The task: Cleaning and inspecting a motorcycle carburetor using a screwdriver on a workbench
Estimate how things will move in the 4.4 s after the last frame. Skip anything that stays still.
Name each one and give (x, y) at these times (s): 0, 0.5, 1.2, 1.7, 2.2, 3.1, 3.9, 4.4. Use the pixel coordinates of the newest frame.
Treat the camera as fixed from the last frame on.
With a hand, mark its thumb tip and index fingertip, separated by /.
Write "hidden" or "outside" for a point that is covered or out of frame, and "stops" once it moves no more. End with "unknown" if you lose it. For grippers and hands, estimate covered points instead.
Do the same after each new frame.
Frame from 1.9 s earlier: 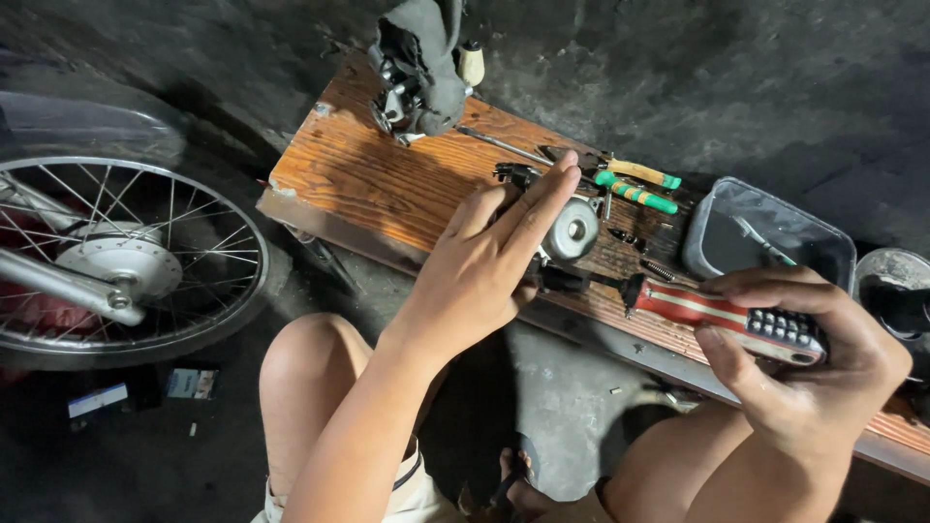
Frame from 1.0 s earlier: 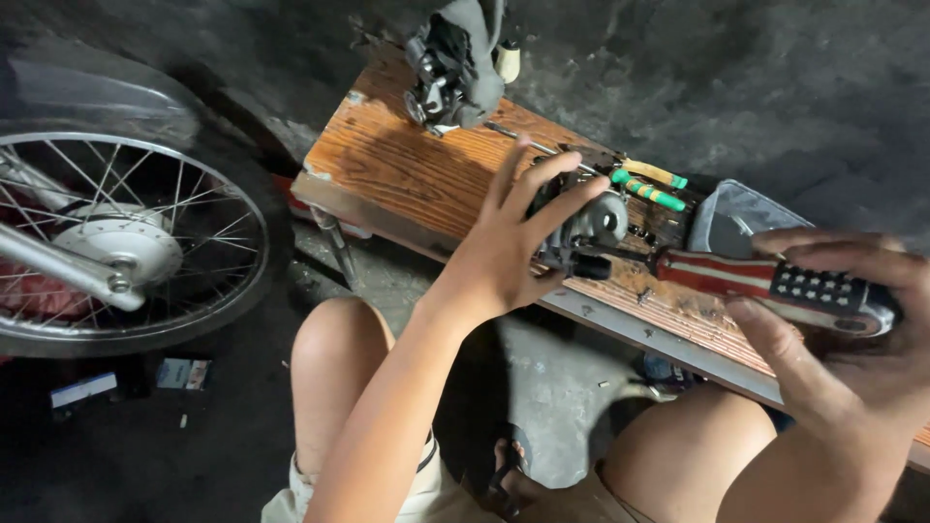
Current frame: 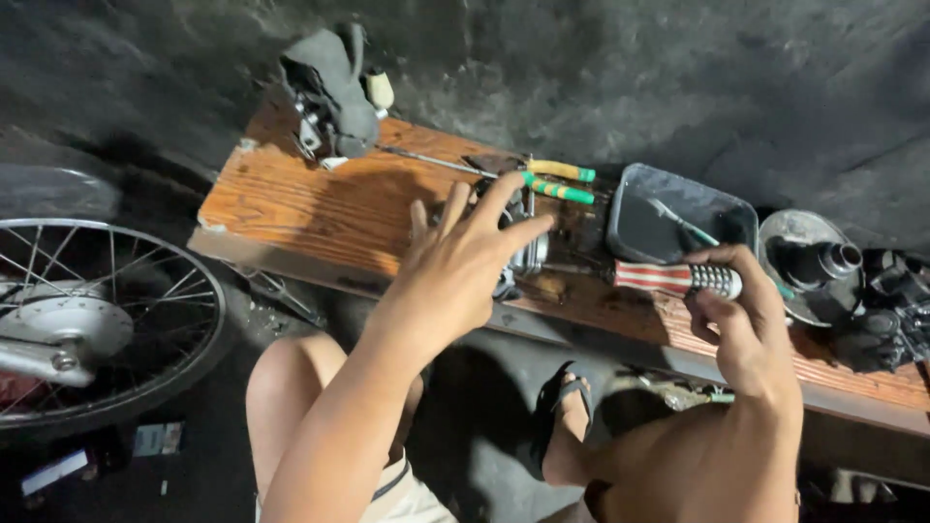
silver carburetor with round cap: (516, 244) (536, 242) (543, 242) stops
right hand: (712, 303)/(693, 264) (713, 271)/(673, 284) (726, 263)/(698, 255) (717, 270)/(698, 251) (725, 260)/(704, 248) (685, 297)/(696, 244) (696, 304)/(688, 255) (702, 279)/(687, 276)

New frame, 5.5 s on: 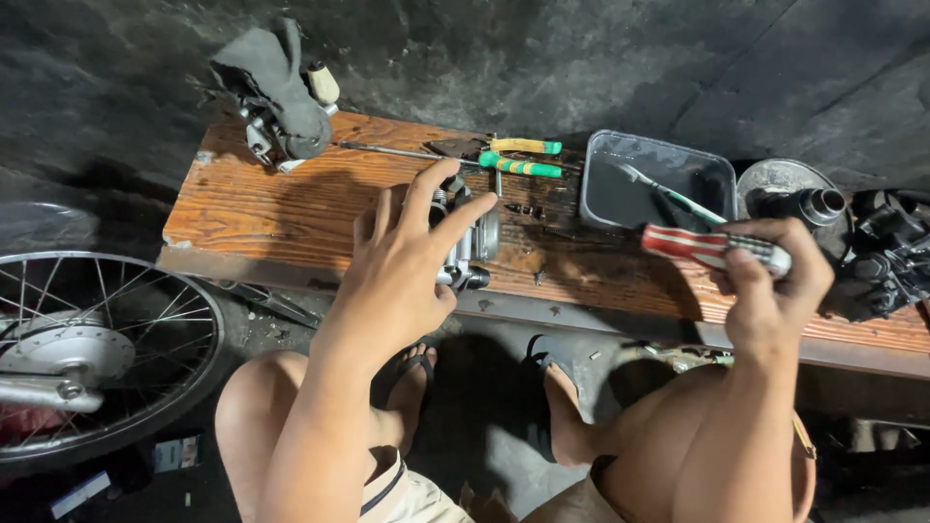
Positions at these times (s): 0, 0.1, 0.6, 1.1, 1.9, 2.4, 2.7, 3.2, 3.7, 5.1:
silver carburetor with round cap: (468, 237) (469, 236) (434, 215) stops
stars-and-stripes handled screwdriver: (686, 245) (666, 244) (633, 244) (643, 245) (655, 252) (662, 266) (673, 273) (655, 295) (634, 268) (679, 236)
small metal screw: hidden hidden hidden hidden hidden (529, 244) (525, 247) (517, 257) (509, 268) (563, 206)
left hand: (434, 290)/(488, 199) (436, 294)/(489, 196) (474, 302)/(480, 179) (483, 292)/(483, 184) (523, 264)/(519, 202) (527, 244)/(531, 233) (522, 249)/(538, 228) (505, 274)/(523, 256) (511, 281)/(535, 241) (474, 237)/(442, 176)
right hand: (741, 258)/(734, 236) (708, 260)/(708, 232) (660, 258)/(669, 236) (680, 259)/(684, 235) (707, 262)/(703, 238) (730, 283)/(713, 249) (747, 291)/(728, 258) (707, 322)/(713, 277) (700, 268)/(673, 244) (742, 236)/(708, 227)

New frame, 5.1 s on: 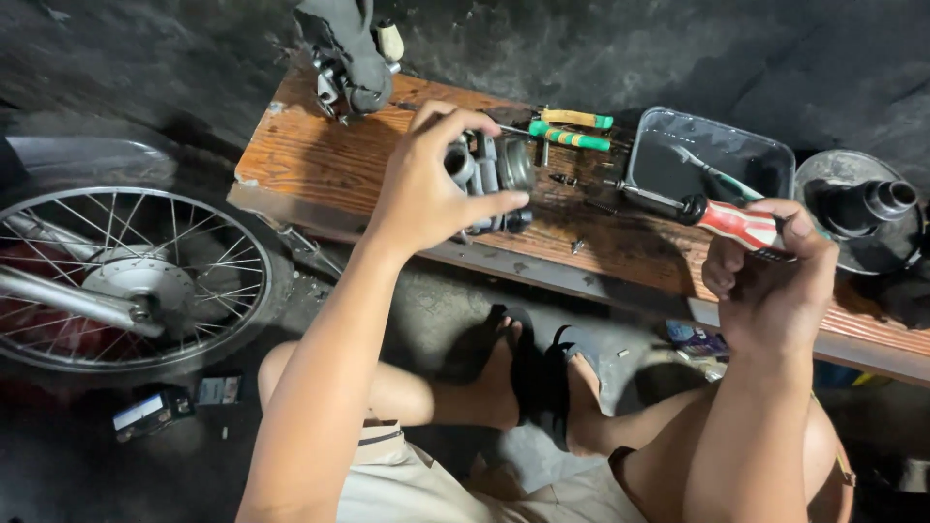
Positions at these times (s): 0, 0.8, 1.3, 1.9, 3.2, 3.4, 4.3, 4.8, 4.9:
silver carburetor with round cap: (487, 174) (468, 166) (457, 166) (457, 184) (485, 200) (481, 190) (480, 178) (472, 178) (471, 177)
stars-and-stripes handled screwdriver: (729, 221) (713, 229) (656, 236) (711, 232) (733, 223) (733, 224) (718, 229) (706, 230) (696, 232)
small metal screw: (610, 183) (589, 203) (584, 202) (578, 200) (612, 182) (611, 187) (589, 200) (574, 204) (564, 207)
left hand: (516, 204)/(492, 140) (436, 146)/(441, 131) (456, 168)/(408, 135) (391, 174)/(427, 147) (427, 176)/(493, 151) (432, 177)/(485, 147) (425, 169)/(476, 145) (420, 179)/(462, 159) (419, 185)/(461, 159)
right hand: (800, 224)/(763, 213) (789, 230)/(749, 214) (728, 252)/(708, 222) (788, 237)/(748, 216) (809, 228)/(762, 206) (807, 230)/(760, 209) (791, 229)/(747, 211) (782, 229)/(742, 212) (774, 231)/(736, 217)

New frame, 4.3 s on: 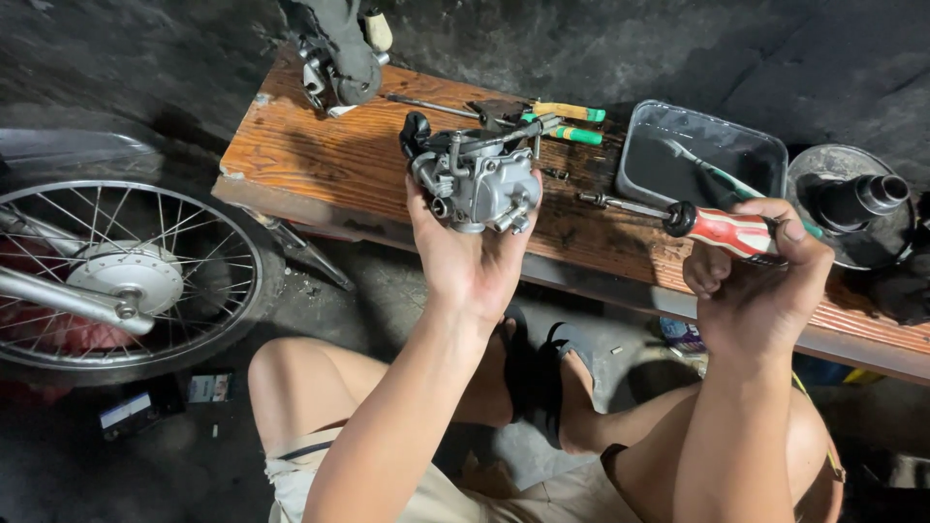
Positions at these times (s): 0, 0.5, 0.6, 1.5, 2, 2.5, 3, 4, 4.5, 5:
silver carburetor with round cap: (477, 174) (468, 174) (467, 173) (470, 175) (469, 175) (465, 175) (460, 169) (446, 191) (416, 158) (459, 163)
stars-and-stripes handled screwdriver: (718, 228) (706, 229) (696, 231) (657, 235) (656, 234) (660, 234) (682, 228) (680, 227) (692, 207) (655, 211)
small metal screw: (587, 198) (573, 201) (562, 205) (521, 219) (520, 219) (525, 216) (550, 206) (553, 202) (577, 160) hidden
left hand: (420, 165)/(473, 140) (415, 175)/(458, 154) (414, 181)/(457, 155) (415, 183)/(459, 154) (413, 181)/(462, 155) (412, 183)/(460, 156) (404, 178)/(446, 152) (392, 188)/(457, 156) (365, 131)/(392, 116) (441, 125)/(451, 130)
right hand: (792, 229)/(748, 210) (783, 229)/(743, 211) (775, 231)/(737, 216) (730, 237)/(701, 218) (728, 237)/(700, 217) (732, 236)/(706, 218) (759, 235)/(731, 217) (757, 233)/(730, 215) (770, 222)/(748, 213) (704, 225)/(702, 207)

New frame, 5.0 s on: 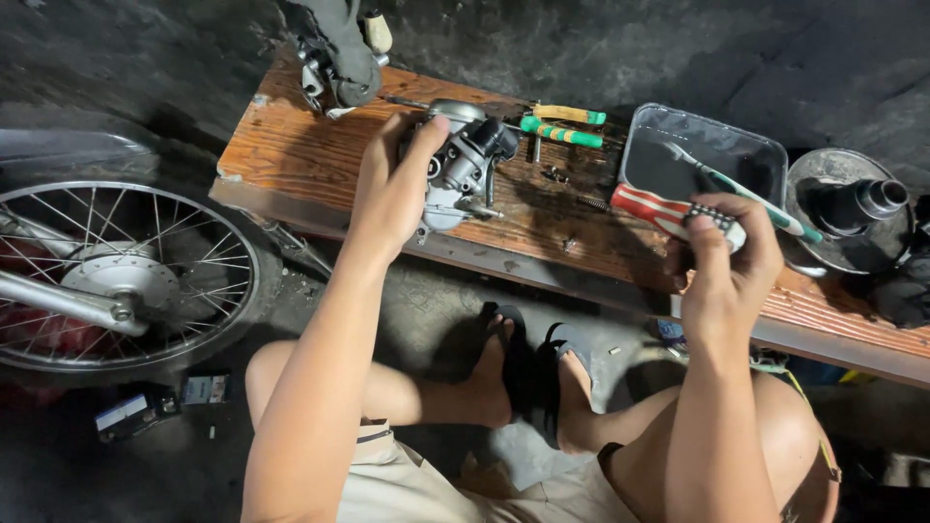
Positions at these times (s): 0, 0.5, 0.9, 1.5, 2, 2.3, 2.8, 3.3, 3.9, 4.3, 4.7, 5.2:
silver carburetor with round cap: (458, 163) (449, 170) (445, 172) (440, 174) (432, 168) (432, 168) (432, 168) (432, 168) (432, 168) (432, 168) (432, 168) (444, 170)
stars-and-stripes handled screwdriver: (654, 211) (601, 190) (637, 187) (724, 238) (718, 255) (715, 255) (708, 255) (703, 256) (707, 237) stops
adjuster screw with coil spring: (593, 202) (593, 202) (593, 202) (593, 202) (593, 202) (593, 202) (593, 202) (626, 212) (679, 227) (665, 241) (618, 246) (622, 243)
left hand: (439, 125)/(450, 130) (440, 117)/(439, 119) (421, 125)/(426, 127) (424, 137)/(417, 108) (550, 182)/(550, 180) (553, 152)/(541, 162) (569, 153)/(577, 165) (590, 190)/(587, 200) (661, 232)/(671, 224) (665, 248)/(677, 229) (635, 257)/(646, 232) (495, 172)/(448, 106)
right hand: (702, 224)/(700, 207) (636, 201)/(637, 185) (678, 197)/(680, 183) (789, 256)/(774, 227) (776, 266)/(767, 246) (769, 268)/(763, 246) (763, 264)/(755, 246) (746, 284)/(748, 249) (748, 271)/(765, 240) (658, 248)/(675, 234) (634, 240)/(640, 231) (647, 235)/(649, 228)

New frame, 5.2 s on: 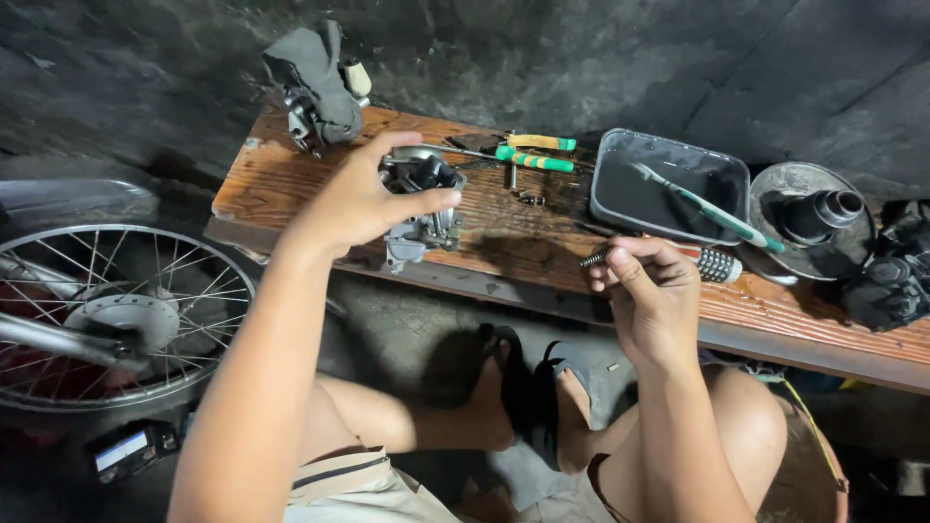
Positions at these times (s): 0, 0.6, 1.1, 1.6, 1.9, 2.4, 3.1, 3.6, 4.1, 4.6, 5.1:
silver carburetor with round cap: (421, 203) (442, 213) (451, 248) (460, 249) (488, 238) (477, 276) (456, 266) (480, 240) (508, 238) (503, 228) (494, 226)
adjuster screw with coil spring: (594, 260) (590, 262) (580, 264) (556, 270) (515, 263) (521, 282) (503, 271) (490, 263) (523, 268) (531, 255) (515, 252)
left hand: (466, 204)/(423, 145) (482, 225)/(431, 163) (500, 286)/(404, 202) (517, 293)/(426, 210) (536, 282)/(472, 203) (509, 329)/(464, 246) (487, 319)/(435, 247) (511, 283)/(456, 218) (540, 284)/(499, 221) (522, 259)/(517, 247) (514, 265)/(495, 221)
right hand: (617, 251)/(618, 245) (612, 255)/(617, 249) (602, 256)/(607, 248) (574, 269)/(587, 258) (511, 271)/(533, 258) (524, 293)/(546, 281) (499, 303)/(507, 288) (495, 261)/(504, 249) (535, 266)/(547, 254) (547, 255)/(556, 248) (532, 260)/(540, 249)

